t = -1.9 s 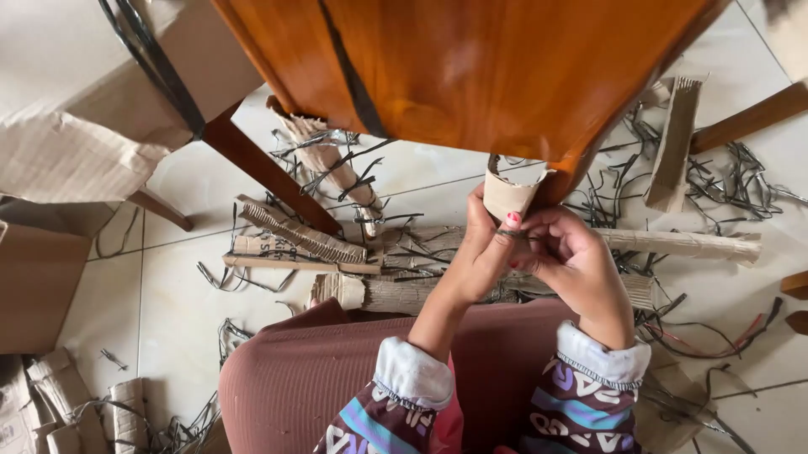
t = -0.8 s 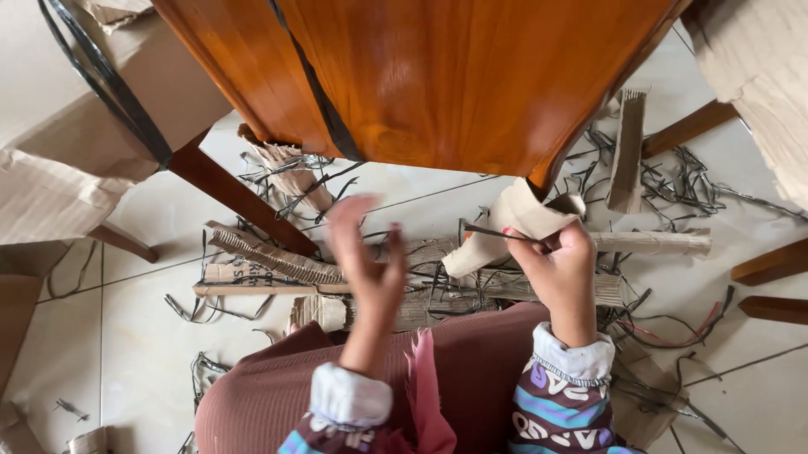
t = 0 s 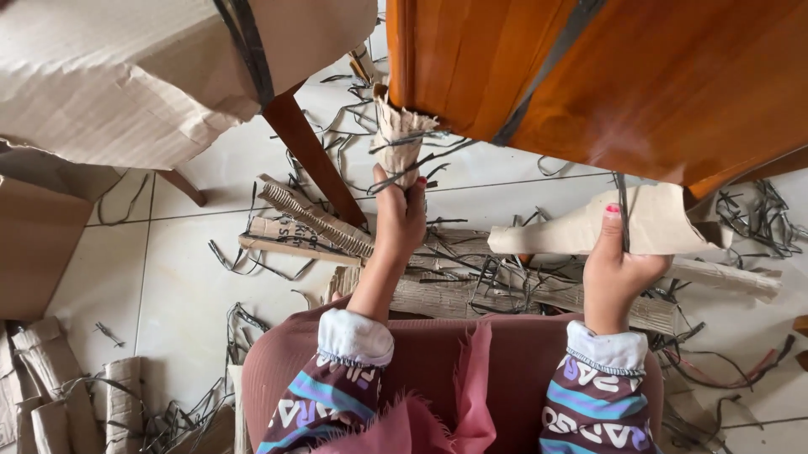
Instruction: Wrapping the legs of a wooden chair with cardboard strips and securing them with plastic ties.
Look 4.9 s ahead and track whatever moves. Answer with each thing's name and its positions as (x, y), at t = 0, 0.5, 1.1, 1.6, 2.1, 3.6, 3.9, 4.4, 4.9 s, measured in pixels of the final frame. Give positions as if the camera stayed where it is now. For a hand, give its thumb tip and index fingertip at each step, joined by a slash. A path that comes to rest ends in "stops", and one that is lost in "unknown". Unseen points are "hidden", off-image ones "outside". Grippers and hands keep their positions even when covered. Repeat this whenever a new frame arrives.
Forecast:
polished wooden chair: (593, 82) (536, 71) (643, 52) stops
smooth cardboard strip: (600, 227) (604, 228) (653, 246) (644, 214) (631, 225) (617, 228) (627, 227) (675, 205) (675, 202)
black plastic tie: (622, 208) (605, 216) (617, 281) (671, 218) (706, 209) (688, 247) (689, 228) (711, 274) (749, 248)
left hand: (415, 178)/(408, 174) (414, 208)/(394, 186) (650, 233)/(628, 186) (601, 199)/(614, 190) (588, 197)/(610, 194) (579, 188)/(596, 190) (584, 197)/(587, 189) (690, 238)/(710, 237) (714, 221)/(753, 208)
right hand: (616, 207)/(644, 202) (594, 211)/(629, 197) (620, 230)/(675, 207) (677, 215)/(716, 204) (688, 196)/(675, 209) (646, 210)/(703, 180) (647, 211)/(701, 191) (708, 223)/(710, 198) (721, 221)/(695, 202)

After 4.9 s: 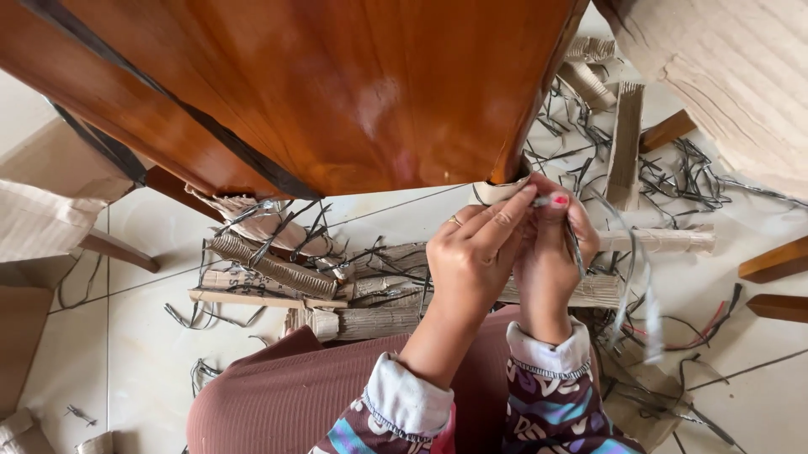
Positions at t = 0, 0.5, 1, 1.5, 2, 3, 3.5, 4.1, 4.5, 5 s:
black plastic tie: (568, 221) (539, 207) (545, 219) (504, 230) (516, 238) (515, 217) (516, 215) (511, 205) (493, 205) (481, 234)
left hand: (519, 205)/(538, 189) (521, 205)/(536, 188) (517, 215)/(529, 196) (514, 213)/(528, 202) (517, 243)/(533, 240) (505, 234)/(517, 243) (446, 203)/(470, 218) (440, 191)/(423, 218) (395, 212)/(405, 182) (504, 216)/(472, 192)
right hand: (556, 199)/(535, 186) (560, 225)/(534, 228) (551, 259)/(513, 261) (523, 214)/(520, 214) (533, 217)/(525, 205) (562, 203)/(552, 192) (591, 227)/(580, 219) (546, 194)/(526, 199) (533, 186)/(518, 195) (521, 198)/(521, 193)

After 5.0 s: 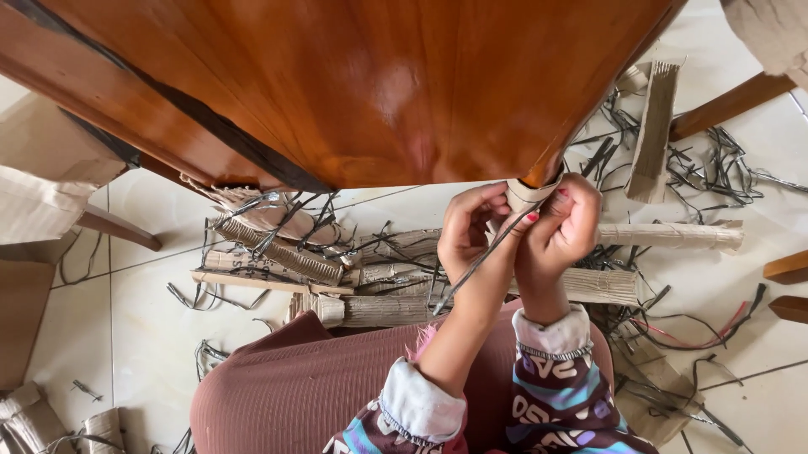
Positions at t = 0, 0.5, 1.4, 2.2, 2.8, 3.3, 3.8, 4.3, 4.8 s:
smooth cardboard strip: (524, 199) (513, 197) (516, 233) stops
black plastic tie: (508, 231) (507, 220) (514, 213) (537, 216) (543, 226) (538, 171) (518, 177) (522, 206) (522, 203)
left hand: (535, 212)/(500, 183) (526, 200)/(496, 174) (519, 197)/(521, 193) (494, 185)/(526, 191) (509, 205)/(529, 198) (533, 198)/(538, 195) (513, 202)/(504, 188) (512, 213)/(493, 199) (516, 210)/(467, 178)
right hand: (557, 194)/(553, 186) (568, 192)/(557, 187) (552, 192)/(551, 185) (670, 235)/(676, 226) (566, 348)/(626, 356) (531, 195)/(536, 209) (545, 190)/(539, 196) (537, 205)/(531, 213) (532, 207)/(530, 214)

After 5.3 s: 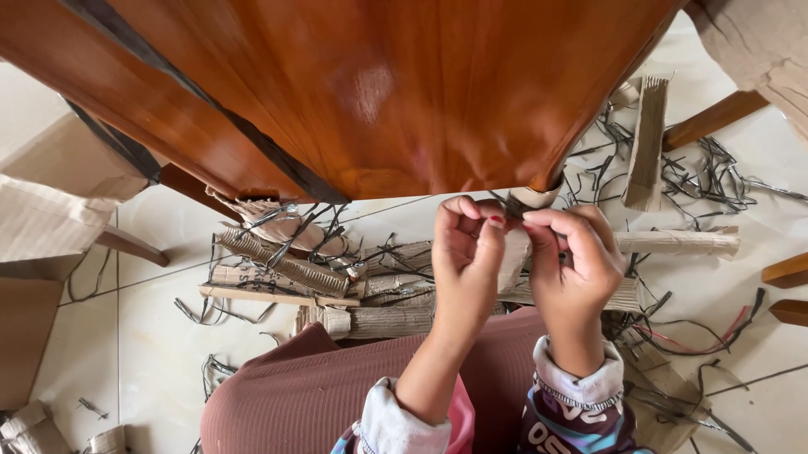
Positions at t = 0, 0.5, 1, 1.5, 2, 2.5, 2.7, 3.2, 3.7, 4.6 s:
black plastic tie: (511, 208) (518, 248) (553, 232) (570, 222) (568, 215) (560, 209) (566, 204) (562, 209) (521, 203) (521, 213)
left hand: (493, 219)/(475, 218) (527, 222)/(516, 208) (514, 211)/(499, 210) (506, 208)/(477, 225) (517, 209)/(485, 222) (519, 218)/(489, 226) (515, 219)/(490, 223) (510, 212)/(483, 221) (511, 211)/(484, 218) (524, 222)/(485, 219)
right hand: (529, 210)/(528, 219) (541, 210)/(537, 217) (532, 216)/(534, 219) (551, 203)/(563, 208) (537, 200)/(567, 204) (579, 205)/(600, 217) (566, 202)/(586, 210) (548, 206)/(569, 210) (540, 205)/(527, 208) (532, 220)/(530, 219)

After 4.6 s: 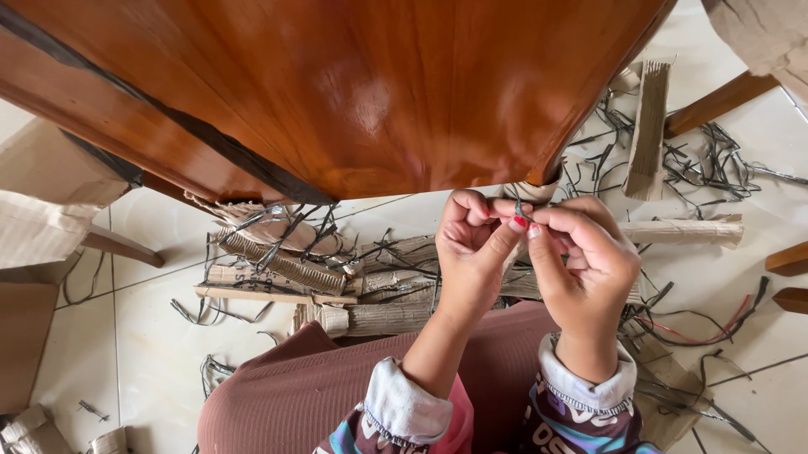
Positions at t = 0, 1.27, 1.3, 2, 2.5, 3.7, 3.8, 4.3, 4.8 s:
black plastic tie: hidden (426, 289) (426, 289) (434, 299) (430, 296) (476, 280) (499, 273) (505, 244) (504, 232)
left hand: (524, 219)/(483, 217) (406, 348)/(402, 339) (407, 358)/(402, 357) (420, 343)/(413, 344) (413, 344)/(408, 344) (471, 268)/(469, 298) (481, 263)/(483, 283) (506, 241)/(490, 209) (497, 224)/(479, 190)
right hand: (532, 218)/(529, 217) (456, 306)/(460, 306) (441, 305)/(446, 305) (430, 285)/(428, 284) (428, 286)/(429, 287) (482, 287)/(482, 284) (519, 280)/(517, 281) (510, 235)/(522, 226) (504, 230)/(518, 205)

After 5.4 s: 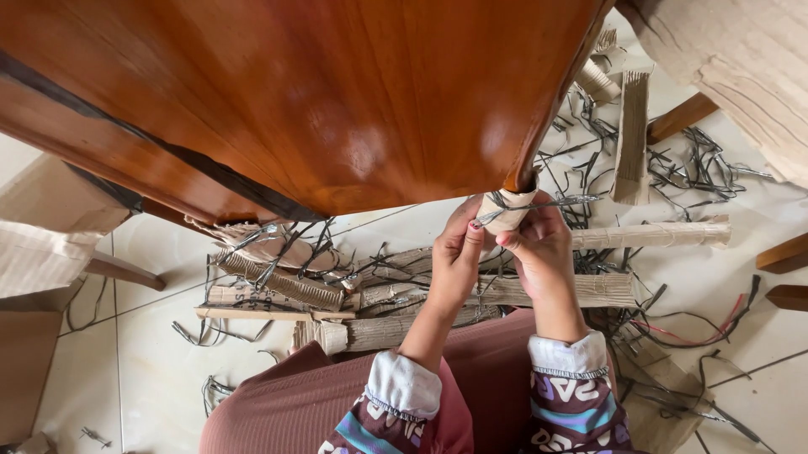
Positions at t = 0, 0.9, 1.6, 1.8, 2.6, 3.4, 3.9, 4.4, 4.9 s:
black plastic tie: (492, 240) hidden (482, 226) (449, 232) (504, 236) (482, 267) (490, 258) (519, 245) (508, 239)
left hand: (478, 219)/(487, 198) (472, 207)/(478, 193) (483, 199)/(487, 179) (477, 201)/(476, 195) (503, 237)/(504, 238) (512, 243)/(515, 241) (515, 252)/(511, 252) (518, 259)/(516, 261) (505, 242)/(504, 241)
right hand: (493, 233)/(519, 190) (506, 230)/(502, 202) (506, 228)/(501, 222) (498, 222)/(498, 207) (502, 217)/(526, 247) (529, 244)/(512, 222) (520, 226)/(525, 232) (535, 250)/(526, 232) (526, 227)/(538, 238)

